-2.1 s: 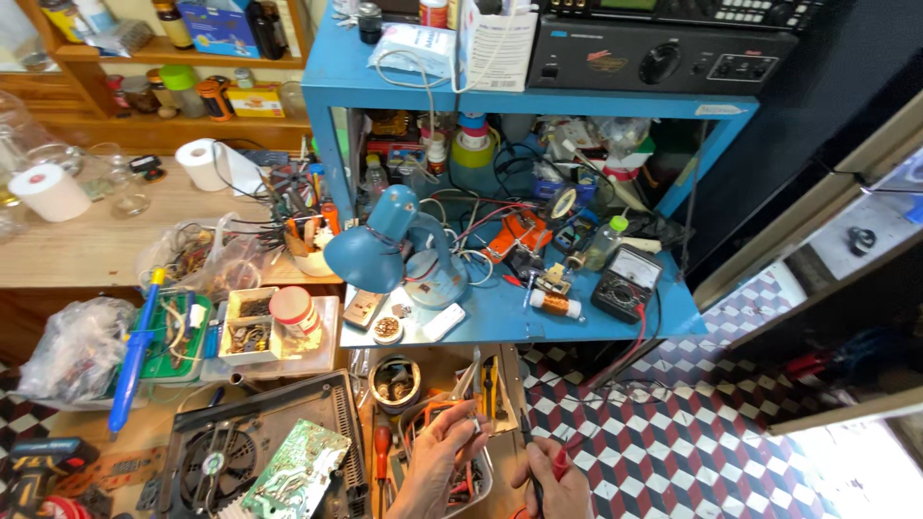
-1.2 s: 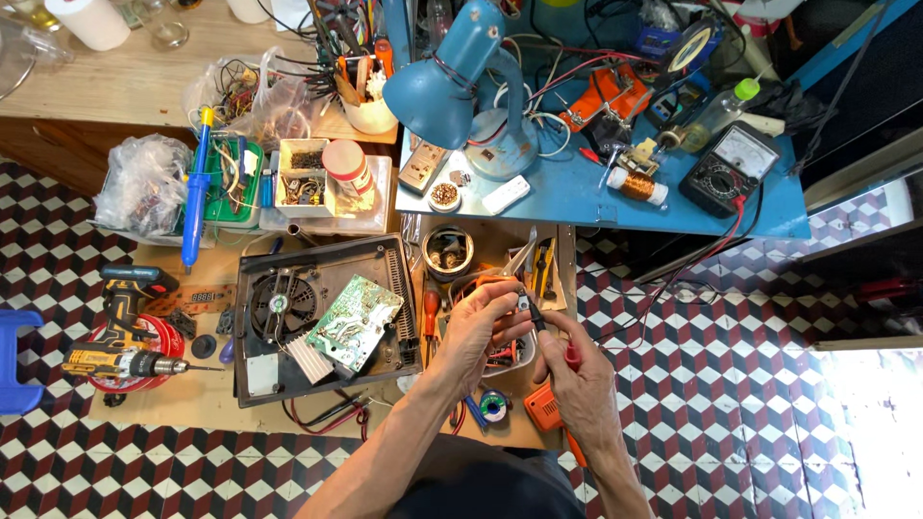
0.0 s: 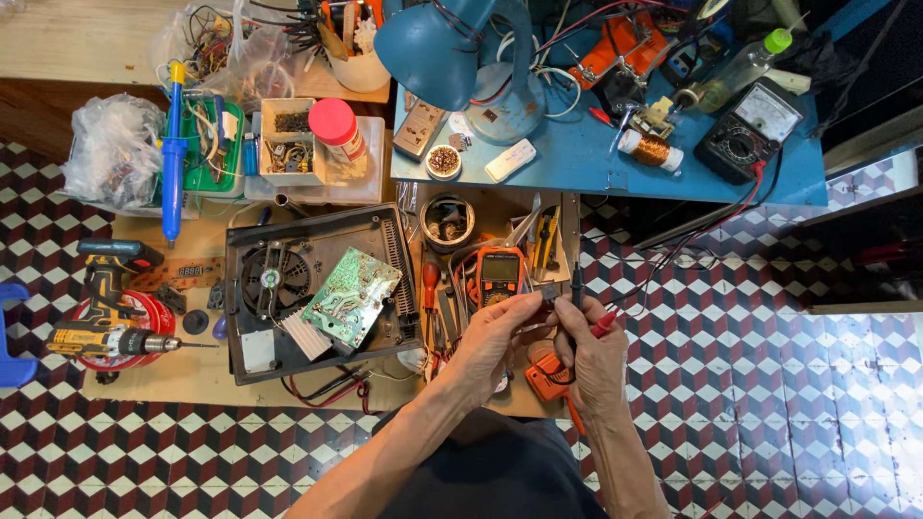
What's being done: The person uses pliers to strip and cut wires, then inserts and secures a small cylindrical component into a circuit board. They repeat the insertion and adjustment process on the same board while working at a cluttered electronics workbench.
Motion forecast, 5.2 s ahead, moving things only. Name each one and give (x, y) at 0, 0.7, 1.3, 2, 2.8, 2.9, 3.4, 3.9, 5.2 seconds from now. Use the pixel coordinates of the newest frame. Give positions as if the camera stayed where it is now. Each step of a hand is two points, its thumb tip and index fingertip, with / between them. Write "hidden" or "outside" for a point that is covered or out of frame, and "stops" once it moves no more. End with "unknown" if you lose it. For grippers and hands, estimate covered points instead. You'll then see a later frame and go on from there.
small black transistor component: (549, 293) (519, 283) (506, 288) (498, 284) (495, 288) (494, 288) (499, 294) (509, 299) (521, 298)
red multimeter probe: (603, 324) (576, 323) (535, 340) (535, 345) (538, 369) (549, 392) (547, 385) (532, 352) (535, 350)
black multimeter probe: (577, 290) (555, 292) (514, 333) (507, 338) (487, 346) (485, 347) (489, 352) (494, 351) (501, 347)
left hand: (528, 299)/(548, 303) (500, 284)/(510, 287) (485, 282)/(500, 285) (499, 291)/(488, 272) (500, 305)/(485, 274) (499, 304)/(483, 275) (503, 309)/(491, 283) (510, 313)/(501, 288) (519, 311)/(510, 289)
right hand: (564, 305)/(558, 307) (548, 310)/(540, 300) (512, 332)/(501, 337) (516, 330)/(505, 334) (539, 315)/(532, 298) (543, 320)/(539, 309) (545, 341)/(532, 325) (535, 321)/(515, 310) (539, 321)/(525, 314)

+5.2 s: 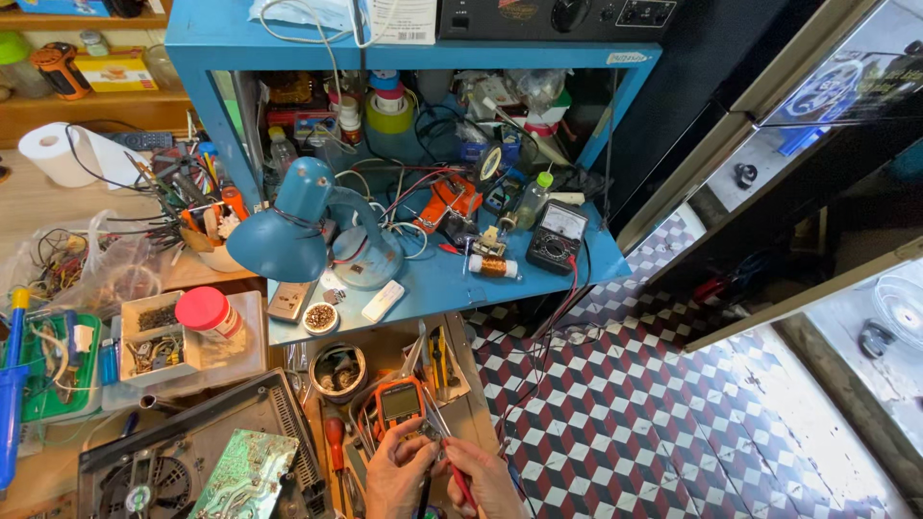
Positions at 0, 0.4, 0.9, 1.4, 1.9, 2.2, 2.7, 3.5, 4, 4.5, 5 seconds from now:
red multimeter probe: (460, 482) (460, 486) (462, 487) (456, 493) (461, 484) (461, 476) (460, 475) (460, 471) (469, 470) (477, 477) (481, 480)
black multimeter probe: (424, 490) (425, 491) (426, 491) (420, 504) (424, 503) (425, 497) (427, 492) (426, 487) (430, 474) stops

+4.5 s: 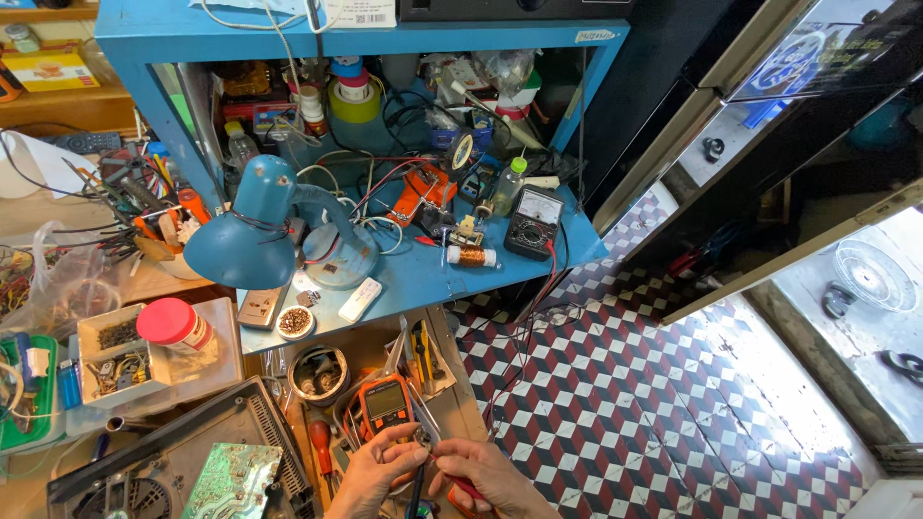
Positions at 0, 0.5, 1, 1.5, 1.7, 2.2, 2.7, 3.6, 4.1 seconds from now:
small black transistor component: (423, 435) (424, 437) (427, 438) (401, 408) (403, 417) (429, 424) (419, 407) (427, 433) (421, 427)
red multimeter probe: (463, 486) (468, 487) (478, 486) (456, 440) (457, 448) (465, 452) (446, 421) (462, 484) (458, 484)
black multimeter probe: (417, 489) (419, 482) (426, 484) (411, 452) (416, 454) (436, 458) (428, 444) (430, 503) (427, 495)
left hand: (417, 450)/(415, 431) (419, 451)/(413, 431) (426, 448)/(419, 431) (404, 416)/(389, 407) (407, 428)/(394, 416) (429, 435)/(417, 423) (421, 417)/(409, 404) (432, 452)/(418, 421) (425, 447)/(414, 421)
right hand: (442, 459)/(431, 460) (446, 458)/(432, 457) (453, 453)/(441, 459) (542, 256)/(550, 251) (532, 250)/(545, 246) (532, 249)/(542, 249) (469, 419)/(467, 404) (460, 454)/(441, 437) (454, 458)/(438, 439)

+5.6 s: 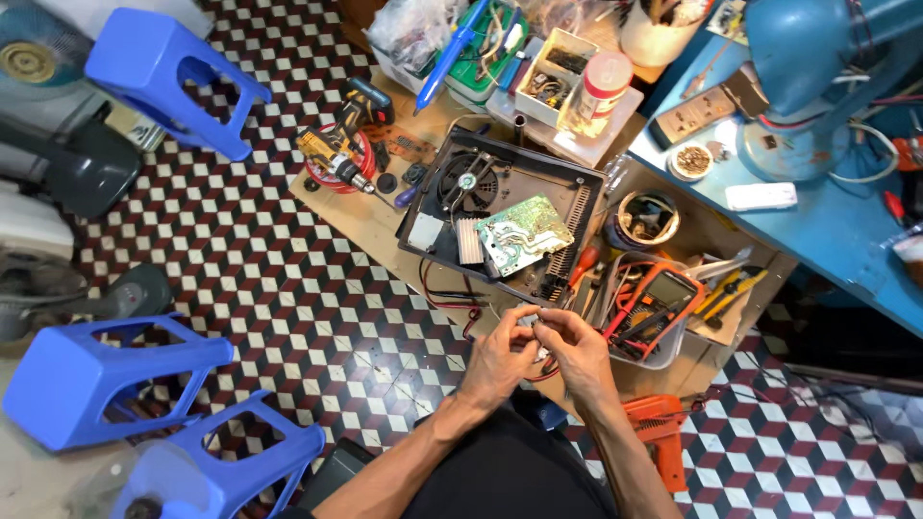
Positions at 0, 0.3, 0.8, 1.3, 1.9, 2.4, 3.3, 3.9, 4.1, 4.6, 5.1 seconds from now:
small black transistor component: (529, 320) (524, 306) (516, 285) (508, 265) (545, 231) (585, 195) (602, 241) (589, 233) (579, 223) (579, 206) (558, 202)
green and brown circuit board with heatsink: (522, 236) (503, 230) (511, 227) (495, 211) (521, 204) (517, 213) (496, 250) (481, 240) (478, 243) (471, 206) (471, 206)
left hand: (539, 348)/(535, 313) (473, 260)/(471, 229) (472, 244)/(487, 215) (474, 204)/(487, 194) (518, 146)/(525, 159) (528, 154)/(543, 186) (537, 200)/(527, 225) (518, 200)/(512, 218) (513, 205)/(495, 221) (546, 199)/(556, 203) (548, 202)/(563, 209)
right hand: (542, 330)/(540, 319) (563, 309)/(567, 302) (510, 283)/(512, 283) (524, 264)/(520, 268) (605, 267)/(619, 256) (586, 206)/(597, 196) (614, 245)/(613, 241) (601, 241)/(602, 236) (589, 232)/(592, 227) (584, 218)/(591, 214) (557, 206)/(580, 182)

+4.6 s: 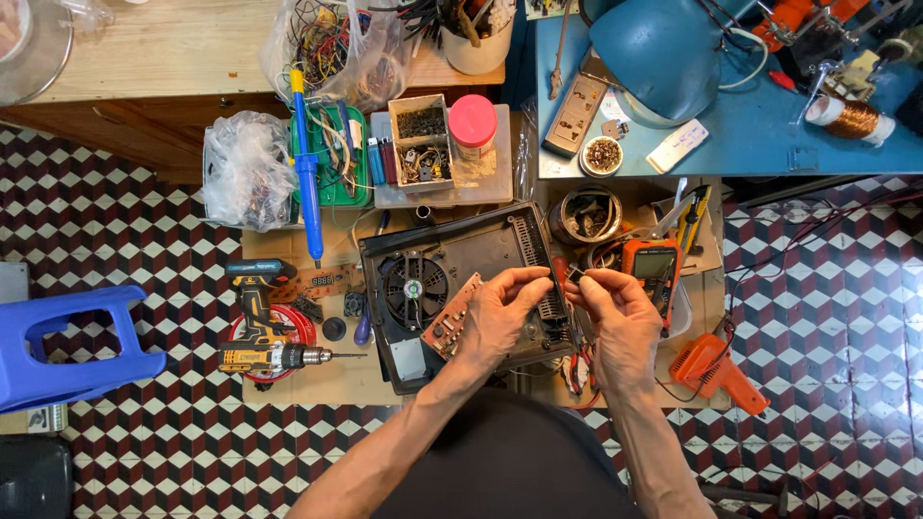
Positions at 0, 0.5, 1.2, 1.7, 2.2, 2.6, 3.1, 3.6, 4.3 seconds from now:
small black transistor component: (574, 274) (561, 292) (530, 292) (452, 249) (514, 274) (524, 267) (526, 277) stops
needle-nose pliers with red and black handles: (578, 366) (578, 366) (578, 366) (611, 361) (554, 356) (556, 336) (561, 331) stops
left hand: (542, 287)/(546, 275) (549, 293)/(559, 280) (531, 298)/(532, 287) (455, 254)/(453, 242) (514, 286)/(515, 269) (524, 280)/(528, 260) (528, 284)/(536, 269) stops
right hand: (589, 284)/(589, 273) (569, 305)/(575, 273) (580, 363)/(596, 348) (613, 364)/(605, 377) (550, 372)/(535, 388) (554, 349)/(544, 365) (569, 346)/(545, 360) stops

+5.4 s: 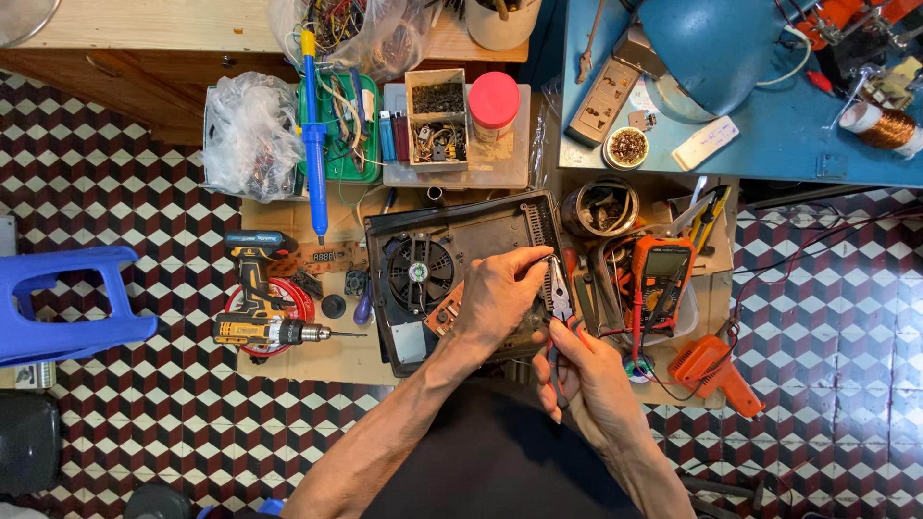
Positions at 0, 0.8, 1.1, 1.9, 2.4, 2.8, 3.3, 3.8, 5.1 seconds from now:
right hand: (562, 323)/(540, 339) (565, 330)/(538, 342) (565, 329)/(538, 344) (570, 331)/(552, 356) (572, 327)/(550, 350) (571, 325)/(548, 347) (563, 329)/(543, 350) (564, 332)/(546, 354) (569, 347)/(542, 353)

